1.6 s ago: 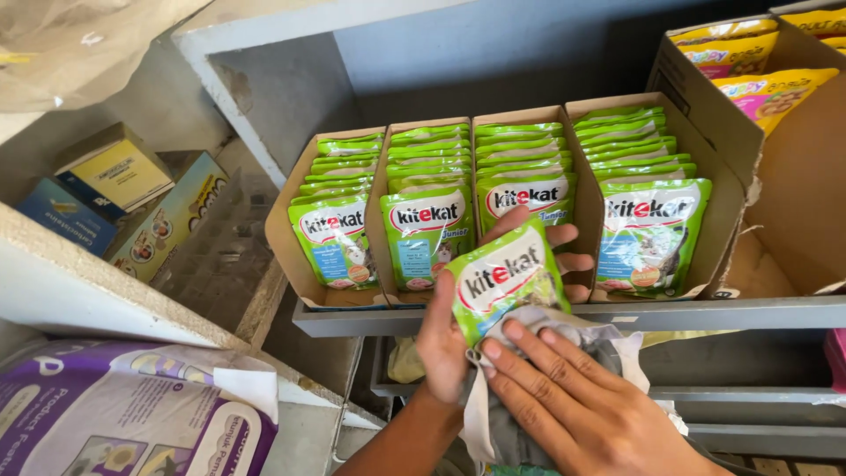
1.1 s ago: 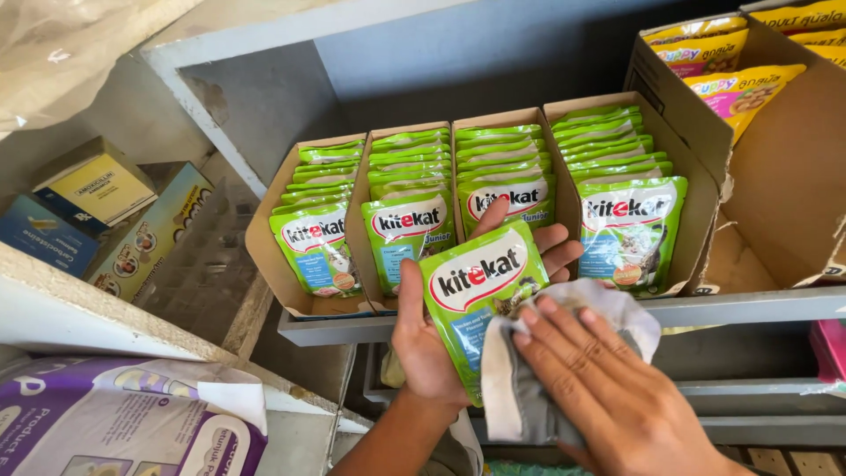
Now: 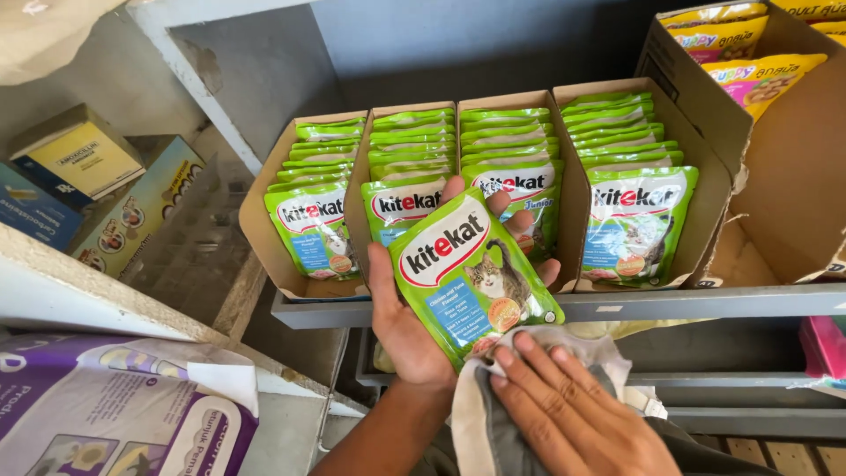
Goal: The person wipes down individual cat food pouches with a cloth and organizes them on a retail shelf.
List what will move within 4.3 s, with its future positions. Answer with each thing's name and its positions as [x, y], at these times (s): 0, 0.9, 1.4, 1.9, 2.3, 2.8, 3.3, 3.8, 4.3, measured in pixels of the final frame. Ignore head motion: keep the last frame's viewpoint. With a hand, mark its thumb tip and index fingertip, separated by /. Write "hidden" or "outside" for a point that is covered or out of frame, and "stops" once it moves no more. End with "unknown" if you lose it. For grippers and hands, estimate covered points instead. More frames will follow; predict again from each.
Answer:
green Kitekat cat food pouch: [473, 280] [459, 281] [505, 287] [502, 281] [483, 270] [483, 265] [485, 272] [531, 254] [501, 255]
grey and white cloth with striped side: [535, 403] [633, 334] [602, 363] [723, 318] [557, 349] [561, 344] [566, 365] [530, 351] [567, 318]
left hand: [367, 243]/[455, 178] [343, 249]/[442, 173] [389, 259]/[519, 186] [403, 249]/[536, 222] [393, 249]/[511, 192] [400, 236]/[512, 191] [400, 233]/[510, 187] [465, 256]/[570, 215] [498, 263]/[567, 220]
right hand: [544, 410]/[516, 356] [633, 351]/[628, 280] [599, 317]/[576, 303] [651, 350]/[693, 280] [537, 404]/[505, 348] [552, 403]/[512, 338] [568, 400]/[521, 341] [550, 384]/[517, 312] [548, 378]/[534, 297]

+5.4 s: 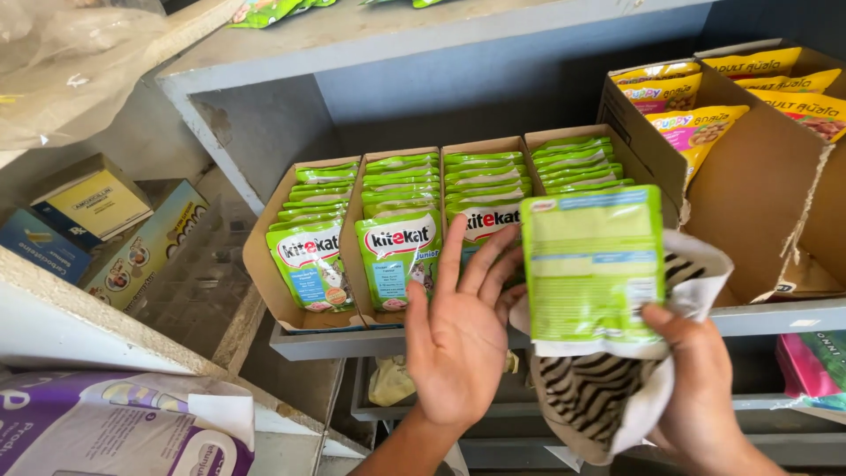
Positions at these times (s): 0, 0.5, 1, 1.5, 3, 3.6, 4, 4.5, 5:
green Kitekat cat food pouch: [594, 271] [509, 338] [497, 330] [502, 294] [489, 354] [496, 302] [507, 298] [499, 296] [489, 299]
grey and white cloth with striped side: [619, 377] [574, 403] [574, 348] [526, 365] [568, 334] [533, 374] [517, 383] [515, 374] [516, 373]
left hand: [409, 284]/[472, 213] [462, 299]/[518, 232] [462, 299]/[553, 242] [453, 301]/[553, 244] [431, 304]/[562, 254] [422, 293]/[549, 253] [430, 278]/[555, 254] [443, 278]/[551, 251] [419, 306]/[535, 245]
right hand: [650, 317]/[617, 302] [576, 344]/[547, 330] [549, 406]/[544, 317] [515, 409]/[498, 341] [529, 394]/[527, 304] [523, 405]/[501, 330] [511, 429]/[477, 351] [511, 435]/[482, 343] [513, 414]/[488, 336]

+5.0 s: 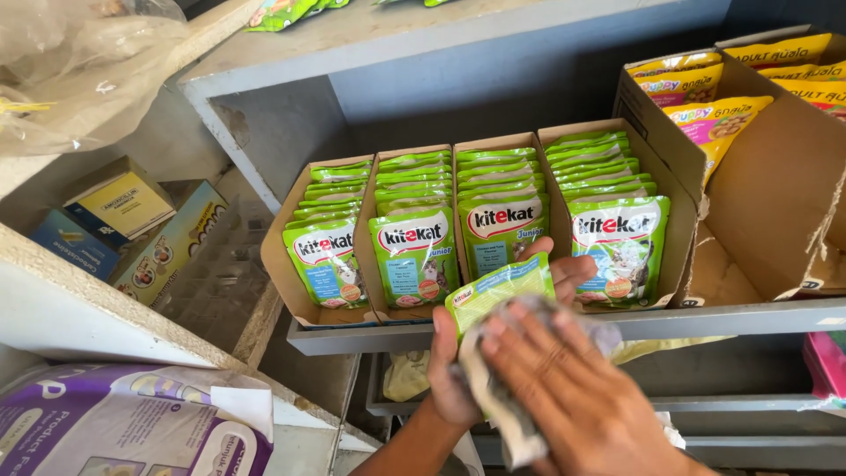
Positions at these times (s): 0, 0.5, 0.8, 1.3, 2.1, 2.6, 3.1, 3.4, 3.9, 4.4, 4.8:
green Kitekat cat food pouch: [500, 297] [481, 330] [480, 327] [488, 311] [495, 288] [475, 307] [488, 299] [476, 303] [457, 314] [459, 310] [460, 308]
grey and white cloth with striped side: [529, 373] [560, 356] [554, 359] [520, 399] [540, 345] [543, 359] [523, 374] [519, 397] [542, 360] [532, 392] [519, 421]
left hand: [429, 305]/[547, 243] [407, 288]/[531, 234] [412, 284]/[540, 237] [400, 276]/[518, 225] [430, 272]/[536, 232] [402, 281]/[503, 227] [411, 283]/[518, 229] [398, 275]/[506, 225] [373, 285]/[483, 217] [369, 278]/[476, 218] [361, 293]/[461, 218]
right hand: [526, 414]/[499, 335] [531, 415]/[527, 314] [530, 418]/[515, 324] [518, 432]/[477, 379] [526, 410]/[495, 331] [530, 415]/[513, 325] [514, 435]/[481, 350] [520, 450]/[476, 367] [522, 408]/[505, 334] [519, 446]/[496, 352] [515, 438]/[481, 381]

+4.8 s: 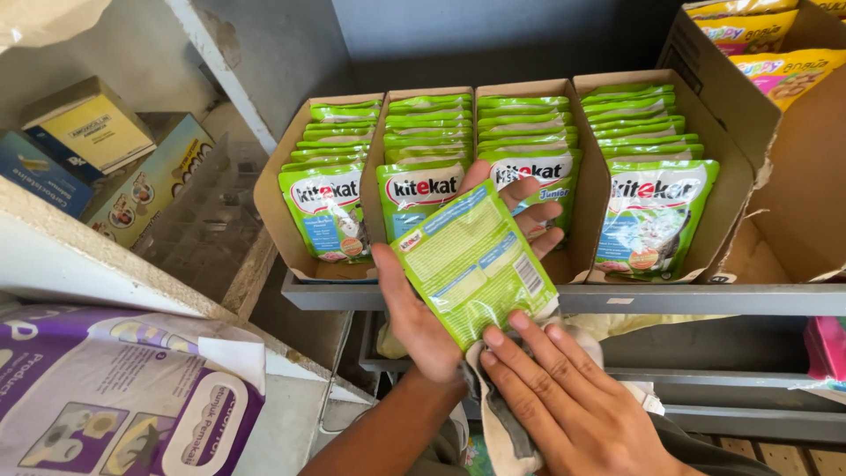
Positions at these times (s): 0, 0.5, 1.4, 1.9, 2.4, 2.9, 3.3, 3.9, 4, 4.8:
green Kitekat cat food pouch: [476, 271] [470, 275] [527, 271] [508, 288] [540, 293] [511, 316] [408, 312] [238, 280] [172, 267] [229, 194]
grey and white cloth with striped side: [529, 394] [643, 339] [536, 371] [574, 361] [582, 390] [565, 383] [521, 395] [523, 386] [525, 381] [490, 387]
left hand: [365, 248]/[483, 169] [350, 241]/[473, 174] [445, 265]/[570, 205] [406, 276]/[492, 187] [492, 266]/[478, 204] [464, 302]/[469, 273] [385, 289]/[385, 263] [218, 270]/[212, 250] [149, 262]/[140, 245] [215, 177]/[218, 158]
right hand: [522, 411]/[491, 351] [626, 365]/[620, 296] [523, 395]/[500, 340] [539, 398]/[547, 324] [584, 337]/[558, 322] [552, 360]/[542, 336] [513, 402]/[501, 375] [522, 397]/[510, 369] [521, 394]/[507, 362] [491, 400]/[478, 369]

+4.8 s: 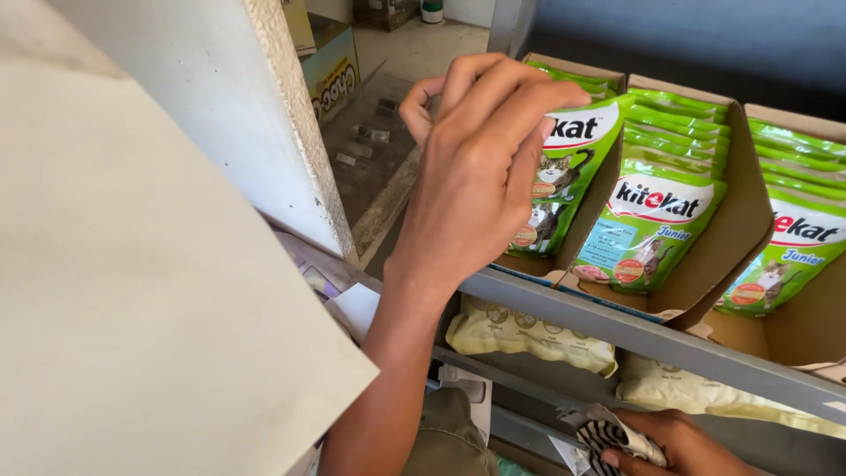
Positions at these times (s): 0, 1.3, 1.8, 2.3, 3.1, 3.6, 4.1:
green Kitekat cat food pouch: [566, 156] hidden hidden outside stops
grey and white cloth with striped side: [608, 440] hidden hidden [774, 458] outside outside outside
left hand: [541, 128]/[576, 109] outside outside unknown

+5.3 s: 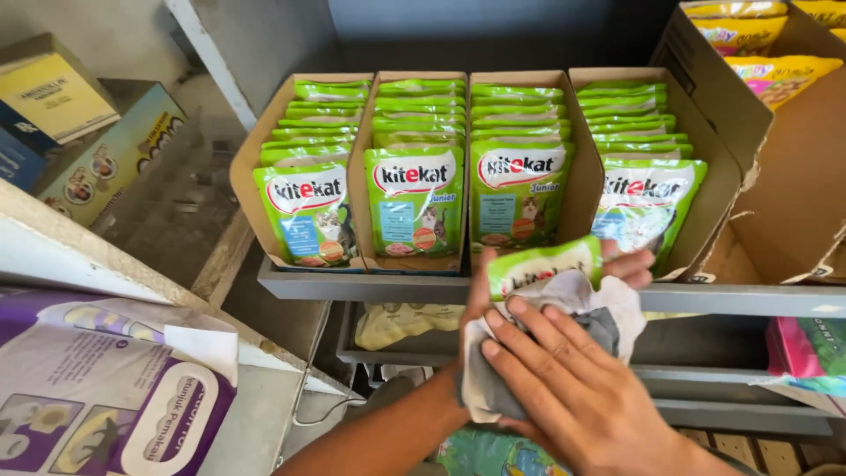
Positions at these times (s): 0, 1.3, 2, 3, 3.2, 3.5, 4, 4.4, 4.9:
green Kitekat Junior cat food pouch: [542, 272] [529, 274] [534, 274] [541, 286] [502, 308] [504, 314] [513, 289] [511, 313] [529, 277]
grey and white cloth with striped side: [549, 344] [548, 344] [551, 346] [544, 358] [584, 329] [579, 335] [548, 358] [565, 337] [551, 336]
left hand: [473, 240]/[607, 239] [440, 250]/[595, 237] [458, 243]/[601, 237] [477, 246]/[606, 260] [455, 251]/[588, 255] [439, 243]/[586, 239] [425, 241]/[578, 227] [456, 251]/[602, 253] [457, 257]/[598, 248]
right hand: [511, 398]/[514, 324] [509, 397]/[517, 321] [515, 400]/[519, 324] [500, 413]/[518, 330] [517, 376]/[547, 299] [521, 371]/[549, 295] [522, 393]/[548, 320] [534, 367]/[556, 292] [523, 388]/[529, 303]

